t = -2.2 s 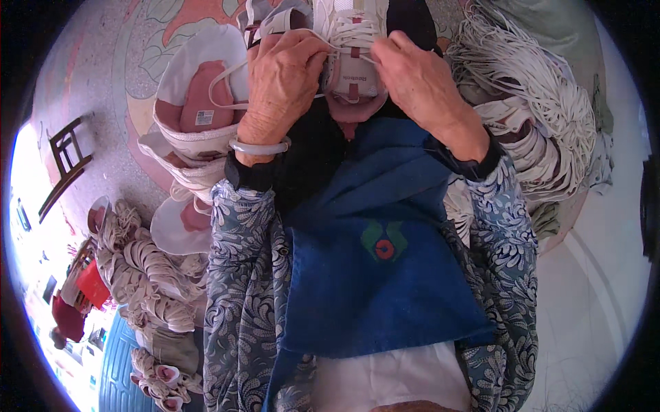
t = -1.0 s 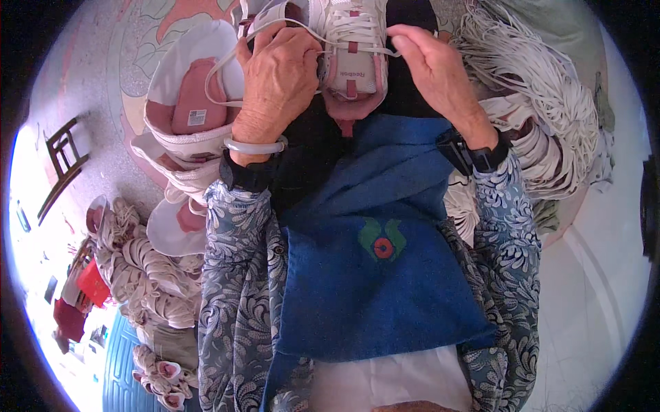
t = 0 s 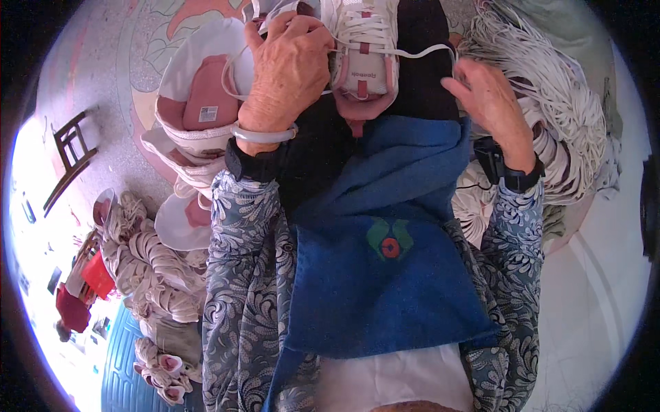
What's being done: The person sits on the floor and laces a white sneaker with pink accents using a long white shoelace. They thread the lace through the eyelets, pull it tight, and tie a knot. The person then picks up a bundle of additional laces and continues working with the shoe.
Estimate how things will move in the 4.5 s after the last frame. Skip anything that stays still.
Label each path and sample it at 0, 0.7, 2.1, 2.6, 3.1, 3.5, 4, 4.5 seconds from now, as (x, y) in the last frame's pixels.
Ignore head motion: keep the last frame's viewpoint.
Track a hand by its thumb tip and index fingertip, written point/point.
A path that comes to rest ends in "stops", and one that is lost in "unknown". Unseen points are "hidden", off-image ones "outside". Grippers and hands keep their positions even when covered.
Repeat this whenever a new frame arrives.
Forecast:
white and pink sneaker upper: (363, 58) (365, 56) (366, 58) (366, 56) (366, 51) (362, 47) (349, 16) (352, 6)
long white shoelace: (366, 41) (368, 40) (365, 38) (366, 36) (368, 35) (365, 30) (370, 27) (370, 9)
left hand: (323, 45)/(324, 42) (325, 45)/(325, 43) (329, 43)/(327, 39) (325, 45)/(328, 42) (340, 43)/(336, 38) (341, 49)/(337, 45) (354, 64)/(343, 47) (351, 34)/(340, 29)
right hand: (450, 78)/(456, 66) (435, 94)/(441, 81) (403, 49)/(405, 52) (397, 49)/(404, 45) (392, 66)/(399, 51) (394, 69)/(389, 53) (366, 70)/(363, 62) (358, 33)/(368, 14)

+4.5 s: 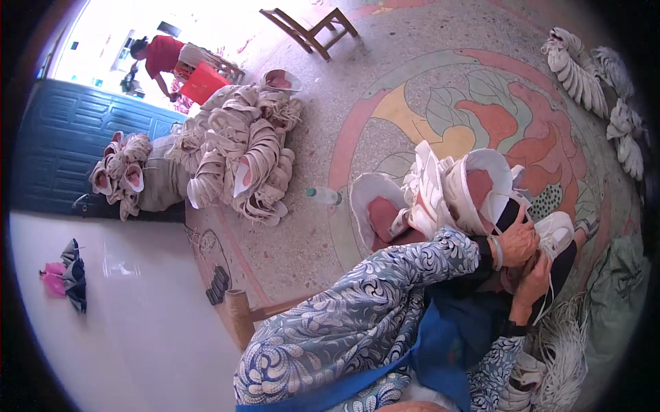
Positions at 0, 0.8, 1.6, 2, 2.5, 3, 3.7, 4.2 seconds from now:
white and pink sneaker upper: (547, 242) (548, 243) (543, 259) (543, 259) (538, 257) (541, 264) (535, 257) (540, 263)
long white shoelace: (547, 249) (547, 251) (528, 292) (533, 297) (513, 284) (519, 278) (520, 270) (527, 286)
left hand: (528, 250)/(527, 241) (531, 248)/(531, 240) (510, 317)/(513, 316) (480, 359)/(477, 362) (527, 252)/(522, 249) (516, 272)/(509, 269) (508, 273)/(506, 275) (498, 337)/(483, 337)
right hand: (533, 254)/(543, 250) (532, 256)/(539, 249) (523, 354)/(509, 353) (532, 300)/(519, 291) (497, 294)/(488, 292) (468, 301)/(470, 300) (520, 283)/(537, 275) (520, 292)/(514, 278)

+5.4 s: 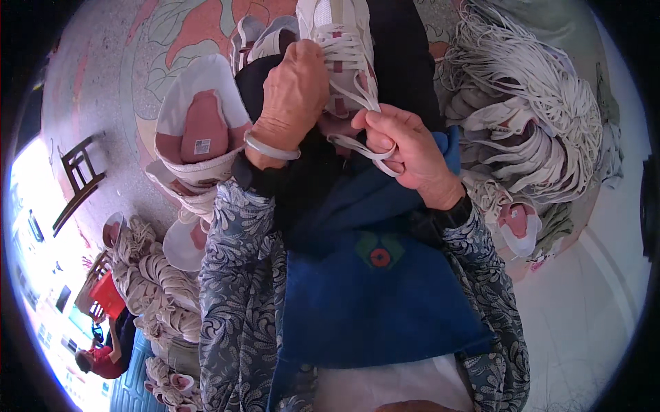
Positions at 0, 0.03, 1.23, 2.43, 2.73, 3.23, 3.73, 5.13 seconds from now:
long white shoelace: (358, 93) (357, 93) (343, 98) (339, 67) (337, 62) (338, 64) (339, 64) (335, 61)
left hand: (322, 61)/(317, 56) (321, 62)/(316, 57) (334, 108)/(339, 113) (92, 193)/(94, 175) (91, 230)/(89, 204) (291, 106)/(296, 80) (293, 101)/(291, 94) (293, 78)/(291, 72)
right hand: (373, 114)/(356, 124) (372, 114)/(355, 123) (324, 177)/(311, 178) (477, 40)/(463, 25) (462, 27)/(455, 17) (390, 113)/(386, 101) (400, 113)/(400, 105) (374, 77)/(385, 63)

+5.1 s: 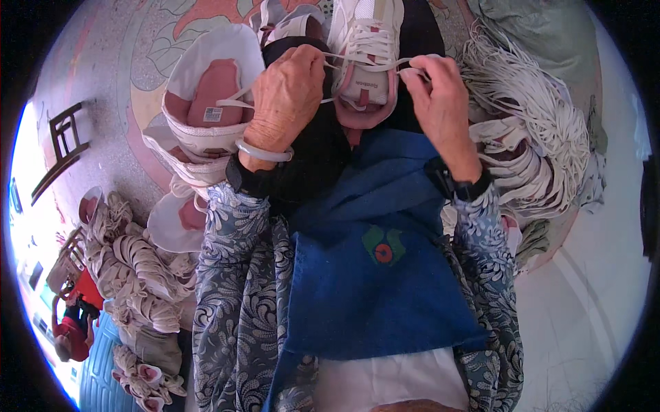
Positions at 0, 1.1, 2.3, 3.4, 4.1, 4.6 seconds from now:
white and pink sneaker upper: (367, 62) (363, 55) (368, 48) (372, 57) (363, 57) (367, 60)
long white shoelace: (368, 54) (364, 49) (372, 39) (373, 57) (360, 82) (368, 70)
left hand: (325, 62)/(321, 56) (339, 59)/(335, 59) (345, 55)/(339, 49) (405, 148)/(401, 155) (399, 206)/(391, 214) (386, 217)/(375, 224)
right hand: (401, 76)/(413, 66) (376, 91)/(378, 84) (349, 69)/(351, 64) (413, 70)/(416, 50) (350, 35)/(355, 20) (379, 36)/(386, 34)

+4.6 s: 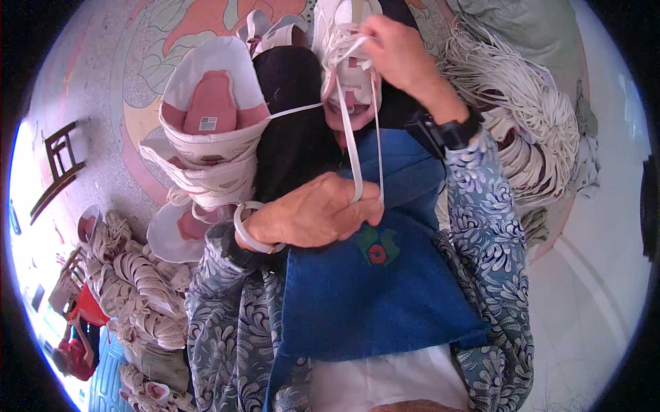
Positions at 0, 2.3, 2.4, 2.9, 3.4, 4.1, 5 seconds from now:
long white shoelace: (351, 72) (360, 55) (363, 55) (354, 55) stops
left hand: (378, 211)/(369, 220) (234, 33)/(257, 18) (210, 38)/(236, 22) (355, 88)/(359, 87) (306, 74)/(314, 76) (311, 79)/(311, 75) (316, 68)/(306, 64)
right hand: (360, 40)/(367, 37) (428, 62)/(429, 55) (420, 67)/(423, 55) (399, 93)/(398, 85) (390, 87)/(390, 82) (390, 81)/(393, 86) (377, 87)/(394, 83)

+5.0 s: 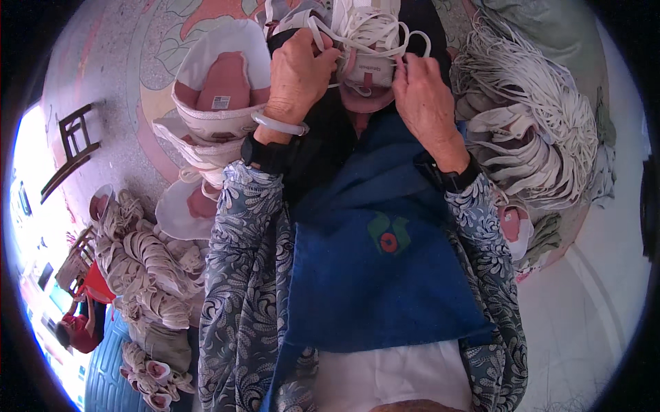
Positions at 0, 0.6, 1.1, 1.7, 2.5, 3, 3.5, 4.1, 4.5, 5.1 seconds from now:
white and pink sneaker upper: (368, 51) (371, 49) (361, 33) (366, 30) (370, 40) (366, 38) (361, 50) (248, 51) (225, 64) (219, 76)
long white shoelace: (371, 36) (375, 34) (379, 35) (378, 35) (369, 34) (363, 42) (348, 33) hidden hidden hidden
left hand: (332, 51)/(322, 48) (346, 45)/(330, 41) (367, 70)/(354, 59) (350, 50)/(335, 40) (333, 42)/(317, 37) (370, 111)/(363, 101) (364, 95)/(353, 84) (169, 87)/(163, 75) (246, 105)/(237, 90) (332, 75)/(340, 28)
right hand: (394, 72)/(411, 69) (403, 75)/(403, 65) (400, 43)/(402, 40) (368, 70)/(369, 60) (416, 23)/(419, 20) (375, 90)/(391, 70) (397, 79)/(407, 56) (370, 81)/(387, 44) (383, 59)/(385, 24) (353, 92)/(360, 53)

